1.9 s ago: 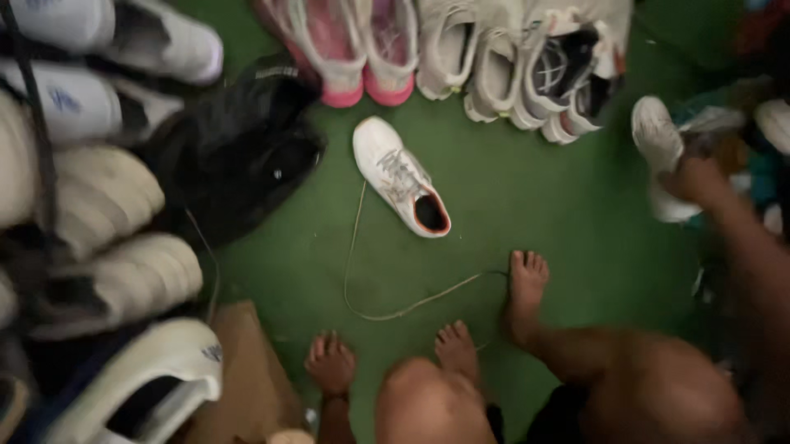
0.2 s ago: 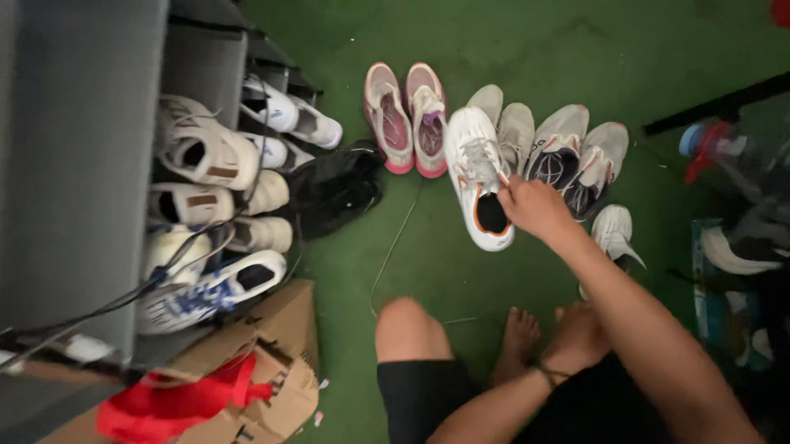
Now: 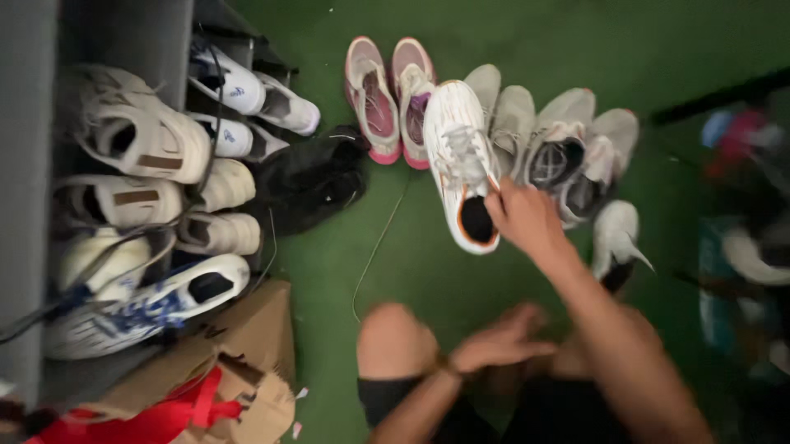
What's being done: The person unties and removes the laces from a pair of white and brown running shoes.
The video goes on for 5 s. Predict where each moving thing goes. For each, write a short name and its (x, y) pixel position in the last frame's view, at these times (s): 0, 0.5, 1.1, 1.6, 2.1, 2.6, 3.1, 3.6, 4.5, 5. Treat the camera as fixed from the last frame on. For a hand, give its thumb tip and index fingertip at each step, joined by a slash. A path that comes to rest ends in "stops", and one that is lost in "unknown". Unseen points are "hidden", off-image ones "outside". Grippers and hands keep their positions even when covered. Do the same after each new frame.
white and brown running shoe: (462, 166) (408, 198) (423, 234) (433, 240) (434, 239) (426, 230) (461, 214) (450, 217) (467, 200) (462, 217)
light grey shoelace: (464, 153) (411, 189) (423, 227) (431, 228) (435, 224) (442, 229) (479, 202) (461, 215) (467, 205) (466, 214)
left hand: (565, 359)/(552, 354) (419, 219)/(399, 188) (418, 249)/(415, 252) (401, 242)/(408, 256) (423, 260)/(416, 239) (476, 270)/(476, 264) (473, 316)/(481, 312) (462, 261)/(461, 251) (456, 254)/(453, 246) (457, 262)/(449, 265)
right hand: (498, 201)/(509, 205) (440, 215)/(454, 216) (459, 258)/(462, 259) (468, 257)/(478, 267) (476, 261)/(490, 270) (472, 289)/(471, 278) (505, 258)/(504, 256) (497, 268)/(498, 261) (494, 258)/(493, 247) (478, 266)/(482, 245)

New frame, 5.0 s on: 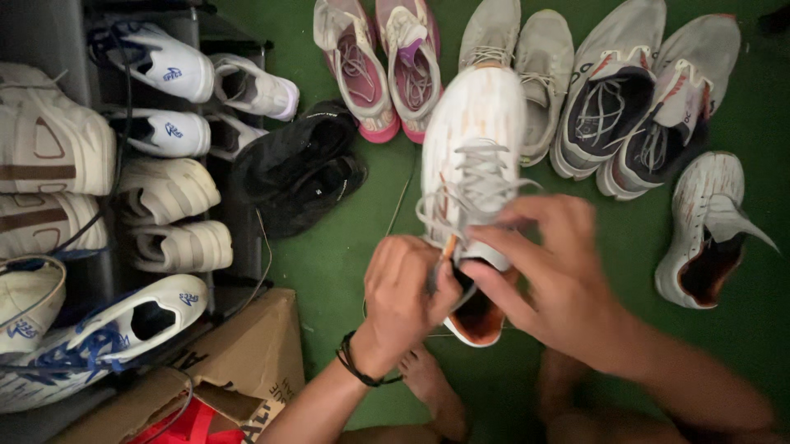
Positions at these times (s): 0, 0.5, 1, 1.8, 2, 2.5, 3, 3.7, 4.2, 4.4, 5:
white and brown running shoe: (473, 197) (474, 200) (445, 187) (447, 189) (465, 195) (456, 204) (469, 190) (496, 196) (503, 198) (496, 200) (491, 213)
light grey shoelace: (478, 192) (479, 196) (449, 189) (469, 193) (482, 211) (488, 210) (483, 181) (509, 200) (514, 212) (518, 202) (510, 217)
left hand: (444, 268)/(436, 272) (441, 266)/(433, 268) (407, 259)/(397, 255) (413, 265)/(407, 260) (398, 259)/(388, 251) (409, 266)/(401, 257) (445, 257)/(432, 256) (480, 240)/(469, 226) (496, 252)/(514, 238) (506, 235)/(510, 215) (449, 251)/(454, 271)
right hand: (478, 272)/(482, 239) (515, 240)/(513, 245) (537, 332)/(545, 334) (531, 213)/(523, 213) (563, 226)/(556, 248) (624, 198)/(608, 208) (505, 288)/(507, 241) (537, 235)/(537, 238) (553, 236)/(549, 225) (543, 242)/(543, 232) (541, 247)/(546, 227)

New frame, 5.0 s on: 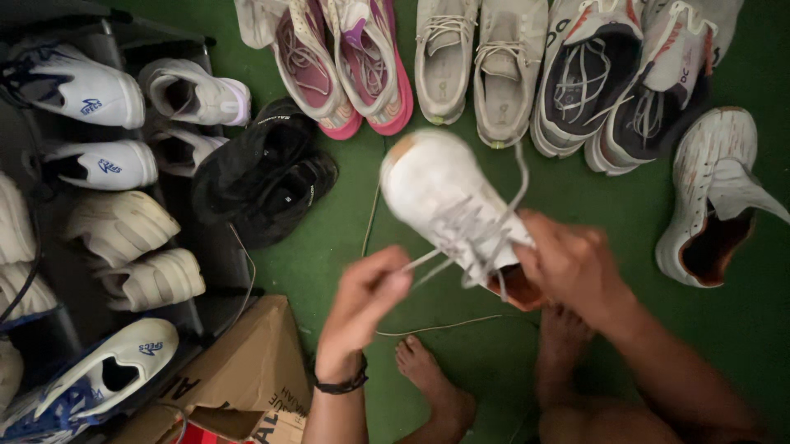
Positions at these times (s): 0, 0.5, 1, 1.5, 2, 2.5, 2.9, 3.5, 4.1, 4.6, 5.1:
white and brown running shoe: (460, 216) (493, 213) (474, 220) (472, 232) (451, 241) (455, 250) (457, 259) (466, 245) (459, 233) (471, 246) (492, 225)
light grey shoelace: (469, 234) (484, 251) (483, 237) (476, 245) (454, 253) (442, 253) (445, 263) (464, 237) (458, 235) (464, 243) (468, 240)
left hand: (401, 285)/(414, 299) (388, 368)/(391, 357) (464, 260)/(474, 239) (472, 233)/(475, 233) (444, 281)/(440, 267) (379, 226)/(368, 203) (392, 179)/(401, 191) (427, 221)/(414, 216) (439, 239)/(436, 228) (436, 256)/(435, 270) (416, 298)/(432, 298)
right hand: (517, 250)/(522, 226) (560, 240)/(555, 225) (533, 262)/(535, 243) (510, 277)/(522, 269) (500, 270)/(506, 259) (491, 279)/(506, 273) (493, 286)/(505, 277) (514, 270)/(522, 277) (502, 277)/(505, 269) (515, 276)/(521, 266) (556, 242)/(552, 224)

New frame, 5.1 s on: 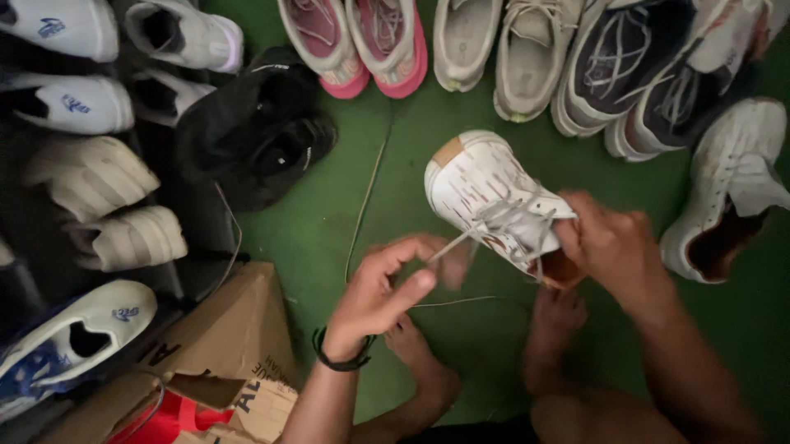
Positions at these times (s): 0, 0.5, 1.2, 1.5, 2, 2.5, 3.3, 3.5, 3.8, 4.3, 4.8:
white and brown running shoe: (502, 207) (518, 193) (527, 179) (491, 209) (482, 229) (465, 250) (465, 260) (453, 266) (465, 270) (478, 227) (488, 196)
light grey shoelace: (494, 222) (498, 212) (510, 187) (494, 218) (471, 238) (453, 246) (463, 259) (451, 252) (426, 219) (481, 219) (487, 223)
left hand: (434, 282)/(447, 281) (404, 343)/(390, 335) (371, 325)/(358, 302) (477, 207)/(481, 195) (457, 254)/(438, 247) (364, 248)/(392, 263) (444, 243)/(441, 248) (387, 176)/(401, 181) (225, 22)/(220, 27) (465, 265)/(456, 243) (428, 276)/(421, 292)
right hand: (568, 229)/(566, 210) (582, 218)/(585, 209) (577, 222)/(593, 229) (535, 256)/(546, 245) (528, 272)/(535, 261) (525, 273)/(526, 257) (502, 288)/(511, 277) (505, 301)/(505, 288) (507, 303)/(511, 289) (517, 264)/(533, 266) (532, 249)/(545, 239)

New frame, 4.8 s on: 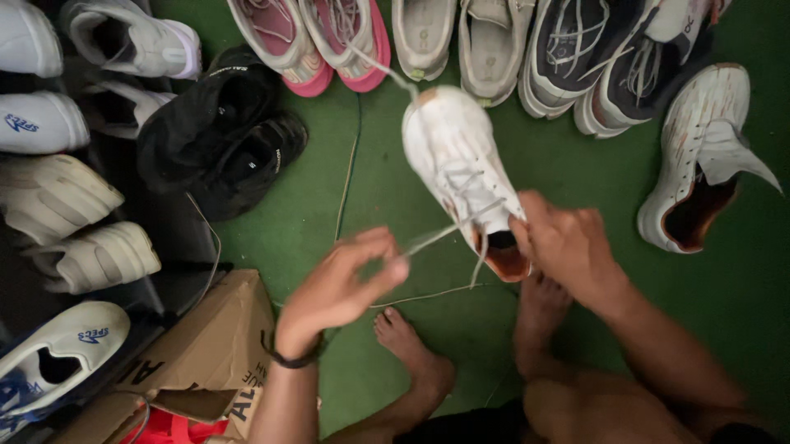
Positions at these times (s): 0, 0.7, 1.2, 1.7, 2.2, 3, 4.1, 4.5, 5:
white and brown running shoe: (467, 183) (461, 196) (446, 204) (435, 210) (436, 236) (447, 224) (457, 207) (464, 207) (475, 202)
light grey shoelace: (462, 210) (462, 204) (449, 209) (437, 224) (434, 242) (433, 190) (459, 198) (444, 215) (445, 190)
left hand: (405, 268)/(401, 285) (459, 264)/(455, 253) (480, 257)/(466, 241) (407, 226)/(413, 232) (379, 288)/(414, 286) (375, 267)/(397, 251) (446, 225)/(448, 226) (420, 264)/(416, 263) (405, 224)/(395, 190)
right hand: (514, 233)/(526, 222) (507, 238)/(518, 232) (489, 251)/(500, 242) (481, 250)/(487, 236) (485, 261)/(487, 250) (488, 253)/(495, 247) (503, 233)/(508, 223) (517, 216)/(523, 210) (526, 230)/(536, 232)

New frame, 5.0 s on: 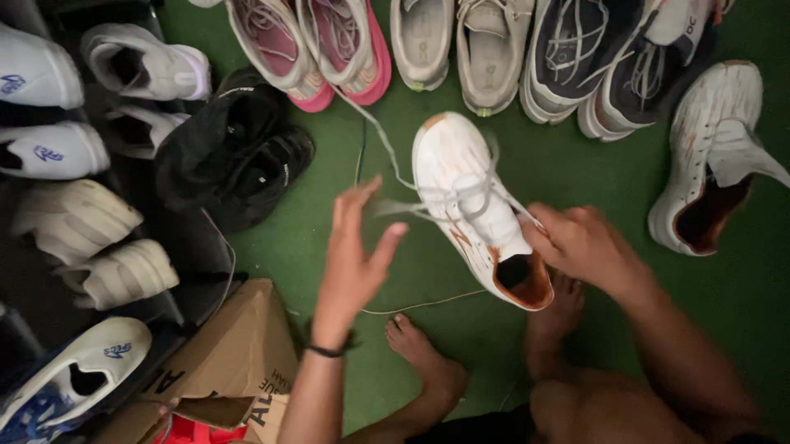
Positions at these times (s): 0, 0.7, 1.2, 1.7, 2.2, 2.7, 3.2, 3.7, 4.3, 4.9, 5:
white and brown running shoe: (478, 210) (485, 207) (473, 222) (473, 223) (497, 229) (515, 220) (471, 237) (468, 238) (459, 212) stops
light grey shoelace: (444, 201) (389, 215) (410, 200) (424, 203) (333, 249) (289, 243) (394, 164) (401, 161) (410, 172) (422, 190) (424, 194)
left hand: (407, 236)/(396, 204) (262, 233)/(261, 232) (392, 229)/(391, 234) (455, 249)/(437, 246) (265, 260)/(214, 273) (439, 346)/(409, 325) (435, 243)/(429, 228) (430, 230)/(432, 226) (460, 236)/(440, 224) (433, 223)/(429, 220) (428, 225)/(418, 214)
right hand: (530, 236)/(541, 238) (539, 234)/(545, 231) (523, 254)/(525, 243) (522, 259)/(520, 242) (552, 245)/(550, 232) (560, 244)/(563, 235) (514, 257)/(514, 246) (499, 257)/(513, 253) (452, 199)/(461, 179) (485, 247)/(494, 234) (497, 238)/(503, 227)

